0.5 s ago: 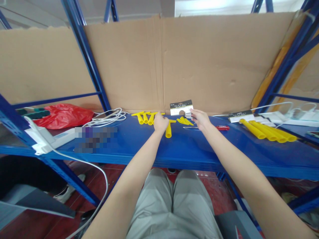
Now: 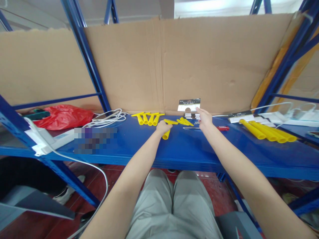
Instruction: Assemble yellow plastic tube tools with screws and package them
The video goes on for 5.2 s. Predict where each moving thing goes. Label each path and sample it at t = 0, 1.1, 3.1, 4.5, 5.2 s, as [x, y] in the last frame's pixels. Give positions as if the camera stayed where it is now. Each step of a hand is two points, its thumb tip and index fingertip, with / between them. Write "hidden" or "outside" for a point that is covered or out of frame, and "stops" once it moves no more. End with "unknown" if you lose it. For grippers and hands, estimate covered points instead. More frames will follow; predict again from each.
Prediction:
yellow scraper with tube handle: [167, 131] [164, 125] [177, 121] [181, 128] [187, 131]
black and white packaging card: [189, 105] [182, 110] [172, 115] [173, 115] [176, 113]
left hand: [171, 125]/[169, 125] [161, 116]/[165, 117] [162, 115]/[163, 113] [165, 113]/[161, 108] [163, 109]/[170, 113]
right hand: [194, 107]/[196, 108] [189, 109]/[192, 111] [179, 115]/[183, 120] [181, 116]/[182, 118] [184, 114]/[186, 117]

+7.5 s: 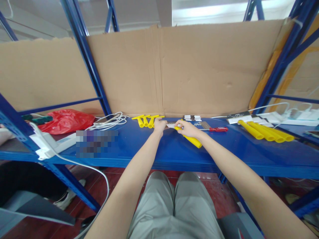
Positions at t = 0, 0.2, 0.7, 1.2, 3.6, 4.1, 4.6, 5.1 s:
yellow scraper with tube handle: [190, 138] [190, 138] [190, 139] [191, 139] hidden [249, 129] stops
black and white packaging card: [171, 124] [171, 124] [172, 123] [173, 122] hidden [236, 118] stops
left hand: [167, 122]/[163, 116] [167, 122]/[163, 116] [165, 119]/[165, 119] [161, 119]/[161, 118] [165, 122]/[167, 120] [165, 121]/[167, 120] [166, 121]/[168, 119] [165, 125]/[165, 121]

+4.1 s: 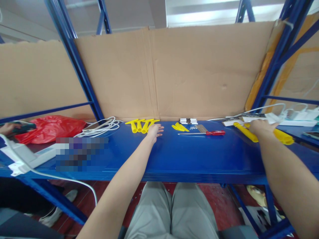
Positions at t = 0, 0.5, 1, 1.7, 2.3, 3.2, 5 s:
yellow T-shaped tube handle: [151, 124] [151, 124] [151, 124] [153, 125] [159, 129] [155, 132] [153, 138]
left hand: [160, 126]/[162, 124] [160, 126]/[163, 124] [159, 129]/[160, 125] [156, 132]/[158, 128] [159, 134]/[157, 130] [159, 131]/[160, 129] [165, 135]/[169, 129]

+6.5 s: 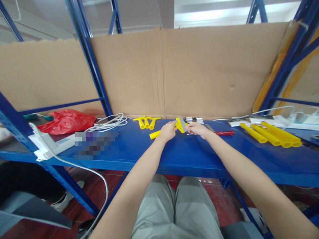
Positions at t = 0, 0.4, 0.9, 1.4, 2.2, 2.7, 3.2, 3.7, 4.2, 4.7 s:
metal scraper blade: [182, 123] [182, 124] [184, 126] [184, 127] [191, 129] [191, 129] [191, 129] [184, 129] stops
left hand: [175, 129]/[177, 121] [176, 129]/[179, 121] [177, 130]/[183, 125] [178, 131]/[184, 126] [182, 132]/[190, 127] [182, 133]/[189, 128] [181, 132]/[190, 127] [178, 132]/[182, 127] stops
right hand: [185, 129]/[188, 130] [185, 132]/[189, 133] [181, 131]/[187, 132] [181, 132]/[187, 132] [187, 121]/[191, 125] [189, 123]/[188, 125] [188, 122]/[190, 127] [197, 128]/[194, 129] [192, 128]/[193, 131] [196, 128]/[194, 126]

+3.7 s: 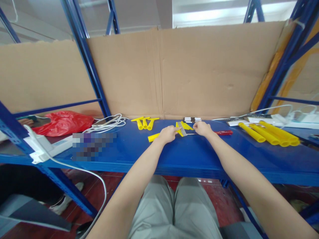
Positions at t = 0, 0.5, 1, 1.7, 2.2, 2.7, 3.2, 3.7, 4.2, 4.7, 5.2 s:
small yellow clamp plate: [188, 126] [188, 126] [190, 125] [193, 123] [195, 124] [193, 123] [190, 120] [183, 127] stops
left hand: [176, 132]/[181, 128] [177, 132]/[182, 127] [178, 132]/[182, 127] [177, 132]/[182, 127] [178, 131]/[182, 127] [178, 131]/[182, 127] [177, 133]/[180, 121] [177, 133]/[178, 119] [178, 133]/[178, 119] [178, 133]/[179, 119] [178, 133]/[182, 123]
right hand: [196, 128]/[193, 129] [191, 128]/[191, 131] [195, 128]/[193, 126] [198, 117]/[196, 118] [197, 118]/[197, 118] [194, 126]/[193, 126] [191, 122]/[193, 123] [184, 128]/[189, 130] stops

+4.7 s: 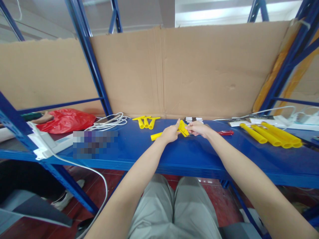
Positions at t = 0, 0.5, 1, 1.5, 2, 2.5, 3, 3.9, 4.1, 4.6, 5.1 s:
metal scraper blade: hidden [188, 130] [188, 129] [187, 132] [188, 134] [190, 134] [190, 135] [193, 135] stops
small yellow clamp plate: [183, 127] [184, 129] [185, 129] [184, 131] [184, 132] [186, 134] [186, 135] [189, 133] stops
small metal screw: hidden hidden hidden hidden hidden [196, 127] [193, 127] [187, 128] stops
left hand: [179, 133]/[180, 119] [179, 132]/[183, 123] [179, 132]/[184, 126] [179, 133]/[182, 128] [180, 134]/[182, 131] [181, 135]/[184, 131] [182, 136]/[184, 133] [184, 134]/[186, 133] stops
right hand: [185, 129]/[189, 131] [183, 129]/[189, 130] [187, 126]/[188, 127] [203, 128]/[197, 128] [200, 129]/[194, 127] [197, 128]/[195, 129] unknown

